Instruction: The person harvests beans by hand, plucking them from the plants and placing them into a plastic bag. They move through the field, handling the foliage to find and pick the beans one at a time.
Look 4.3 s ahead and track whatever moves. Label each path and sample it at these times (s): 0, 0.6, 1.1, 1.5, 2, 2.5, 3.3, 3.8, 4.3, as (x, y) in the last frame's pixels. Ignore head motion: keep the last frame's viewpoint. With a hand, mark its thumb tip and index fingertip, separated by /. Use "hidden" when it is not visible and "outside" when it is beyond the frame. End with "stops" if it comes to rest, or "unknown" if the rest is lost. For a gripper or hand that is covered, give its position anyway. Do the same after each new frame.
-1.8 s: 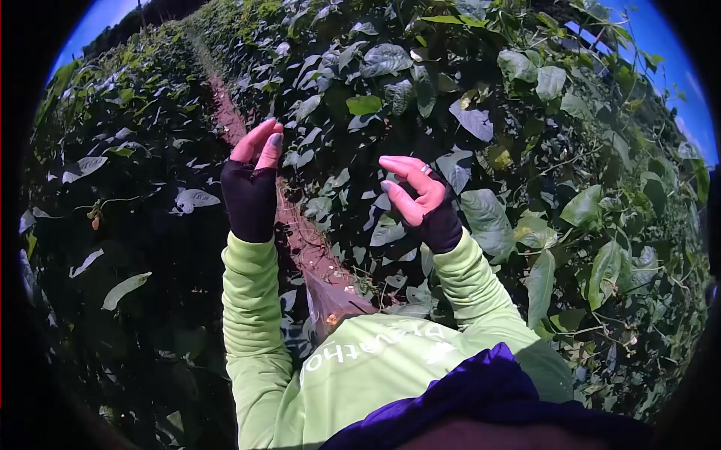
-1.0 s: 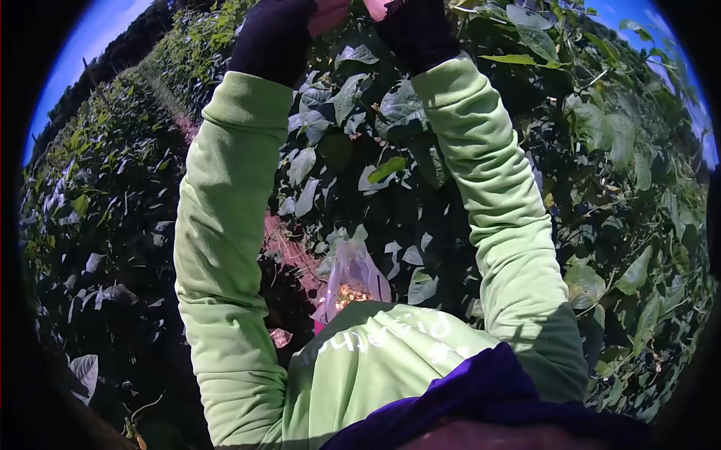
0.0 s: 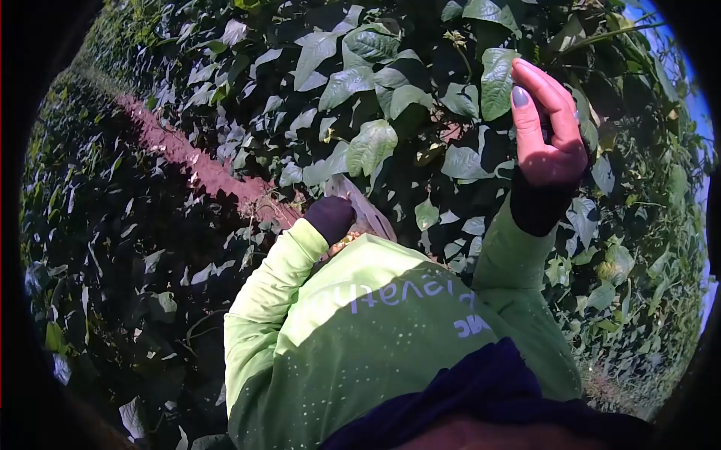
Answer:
clear plastic bag: (363, 214) (336, 210) (327, 205) (326, 206) (297, 220) (286, 206) (287, 199) (271, 197) (273, 191)
left hand: (350, 220)/(348, 217) (320, 225)/(315, 219) (308, 224)/(304, 216) (297, 209)/(296, 209) (229, 54)/(239, 39) outside outside (249, 27)/(258, 24) (226, 176)/(229, 178)
right hand: (525, 92)/(523, 68) (436, 91)/(438, 76) (422, 89)/(418, 77) (378, 84)/(379, 77) (290, 201)/(297, 207) (294, 192)/(286, 188) (277, 175)/(272, 171) (264, 159)/(258, 154) (214, 31)/(205, 27)

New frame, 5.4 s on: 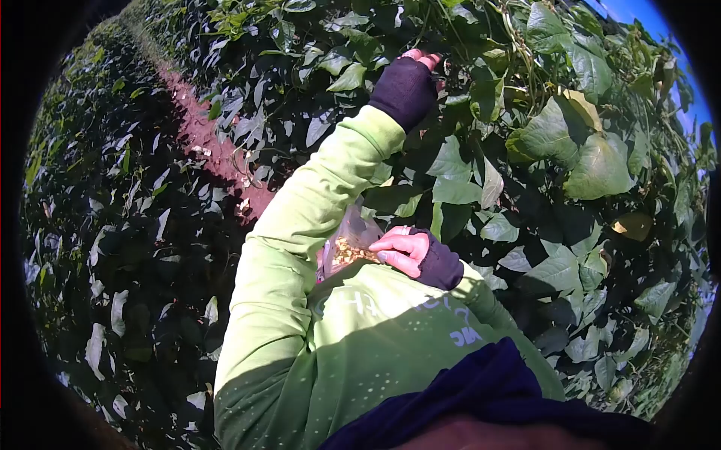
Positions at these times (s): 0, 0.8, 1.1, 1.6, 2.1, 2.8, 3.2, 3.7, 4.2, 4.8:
clear plastic bag: (353, 240) (353, 240) (353, 240) (281, 205) (251, 205) (175, 58) stops
thin bean stem with buds: hidden hidden (240, 139) (240, 139) (232, 161) (245, 131) (264, 136) (232, 117) (232, 117) hidden
left hand: (440, 83)/(438, 58) (443, 67)/(445, 64) (353, 118)/(356, 118) (237, 194)/(235, 194) (220, 194)/(222, 194) (218, 138)/(220, 141) (219, 115)/(221, 115) (185, 87)/(189, 85) (168, 54)/(172, 51) (176, 17)/(181, 13)
right hand: (386, 256)/(374, 250) (328, 205)/(325, 198) (313, 184)/(311, 179) (265, 131)/(262, 129) (244, 157)/(243, 153) (269, 121)/(267, 119) (294, 120)/(291, 122) (275, 112)/(277, 113) (191, 4)/outside outside

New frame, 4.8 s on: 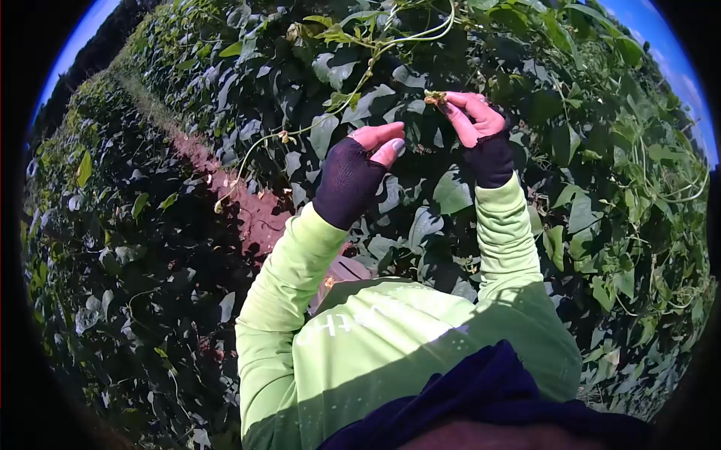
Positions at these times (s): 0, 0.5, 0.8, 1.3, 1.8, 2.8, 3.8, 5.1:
clear plastic bag: (341, 276) (341, 276) (341, 276) (308, 197) (265, 188) (254, 183) (197, 176) (200, 114)
small yellowish bean blossom: (435, 99) (410, 117) (392, 132) hidden hidden hidden hidden hidden
left hand: (395, 147)/(399, 132) (396, 124)/(404, 125) (382, 131)/(387, 136) (296, 213)/(296, 212) (253, 204)/(260, 197) (239, 177)/(242, 178) (157, 64)/(160, 57) (210, 138)/(213, 136)
right hand: (450, 105)/(444, 95) (425, 122)/(419, 110) (433, 124)/(429, 108) (305, 143)/(300, 128) (304, 33)/(326, 9) (259, 176)/(260, 175) (218, 158)/(217, 156) (186, 67)/(182, 63)

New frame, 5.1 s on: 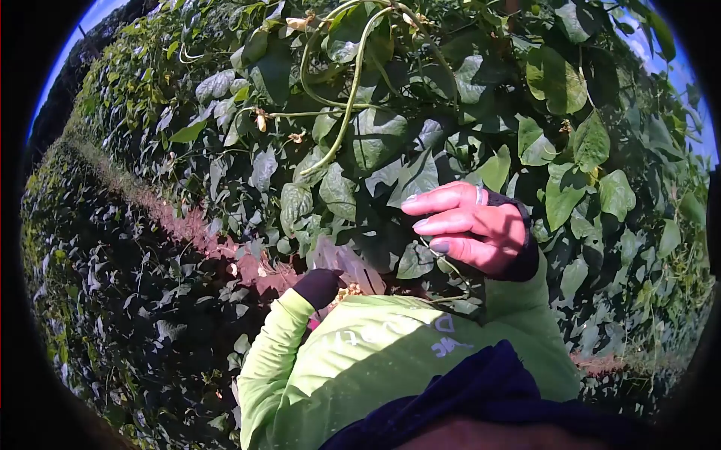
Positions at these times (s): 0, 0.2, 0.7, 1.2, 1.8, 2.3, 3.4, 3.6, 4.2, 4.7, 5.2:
clear plastic bag: (347, 273) (331, 268) (311, 281) (311, 281) (311, 281) (311, 281) (302, 255) (282, 257) (290, 255) (279, 250) (293, 256)
long curved bean vine: (351, 96) (351, 96) (351, 96) (407, 126) (348, 122) (348, 122) (348, 122) (348, 122) (348, 122) (399, 123) (389, 116)
left hand: (345, 290)/(347, 284) (329, 284)/(331, 278) (303, 272)/(308, 262) (320, 278)/(325, 270) (328, 267)/(331, 258) (280, 148)/(292, 124) (282, 153)/(276, 147) (259, 205)/(261, 200) (274, 246)/(274, 241) (246, 249)/(247, 245) (245, 235)/(246, 233)
right hand: (439, 239)/(425, 225) (478, 116)/(460, 89) (459, 45)/(453, 34) (471, 32)/(470, 20) (520, 57)/(506, 30) (388, 237)/(384, 226) (294, 268)/(293, 267) (278, 258)/(275, 254) (334, 70)/(324, 44) (413, 37)/(439, 9) (406, 33)/(407, 21)

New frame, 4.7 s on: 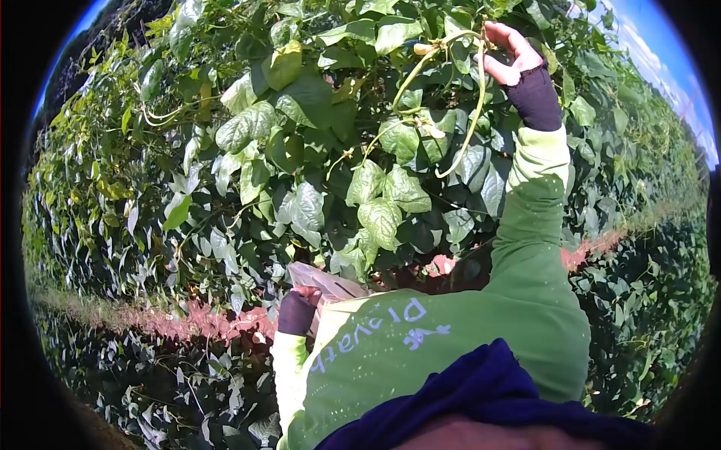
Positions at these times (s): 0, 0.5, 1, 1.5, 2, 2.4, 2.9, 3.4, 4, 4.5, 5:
left hand: (318, 295)/(315, 292) (323, 279)/(321, 277) (328, 283)/(328, 278) (231, 297)/(229, 290) (200, 394)/(196, 392) (191, 396)/(190, 392) (142, 370)/(140, 368) (98, 288)/(95, 281) (88, 201)/(90, 201) (85, 217)/(85, 214) (79, 214)/(81, 212)
right hand: (485, 52)/(489, 29) (476, 48)/(472, 38) (481, 52)/(467, 16) (312, 290)/(298, 292) (306, 298)/(302, 297) (252, 318)/(248, 319) (158, 301)/(155, 303) (141, 270)/(139, 271) (125, 278)/(125, 275) (115, 286)/(114, 284) (113, 290)/(112, 288)

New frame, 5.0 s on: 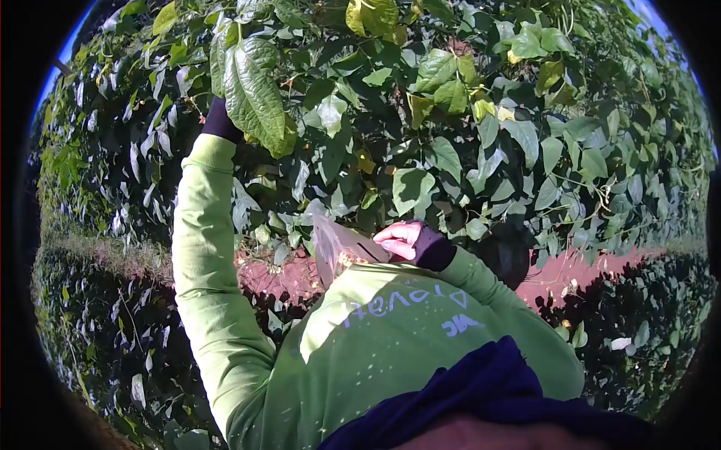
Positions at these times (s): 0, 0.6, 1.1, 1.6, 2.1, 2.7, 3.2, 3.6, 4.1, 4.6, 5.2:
clear plastic bag: (341, 247) (341, 232) (347, 234) (347, 234) (276, 261) (145, 222) (145, 222) (145, 222) (145, 222) (145, 222) (153, 239)
left hand: (251, 80)/(254, 78) (355, 247)/(353, 247) (197, 151)/(193, 142) (171, 157)/(167, 143) (262, 287)/(261, 282) (187, 298)/(186, 293) (131, 248)/(129, 241) (94, 180)/(90, 168) (95, 172)/(95, 169) (86, 190)/(85, 185) (157, 250)/(159, 251)
right hand: (385, 246)/(376, 242) (377, 198)/(366, 197) (362, 224)/(349, 227) (320, 232)/(309, 233) (253, 258)/(247, 258) (140, 144)/(134, 141) (147, 99)/(149, 92) (147, 99)/(151, 95) (127, 105)/(125, 99) (139, 75)/(139, 65) (102, 105)/(104, 91)

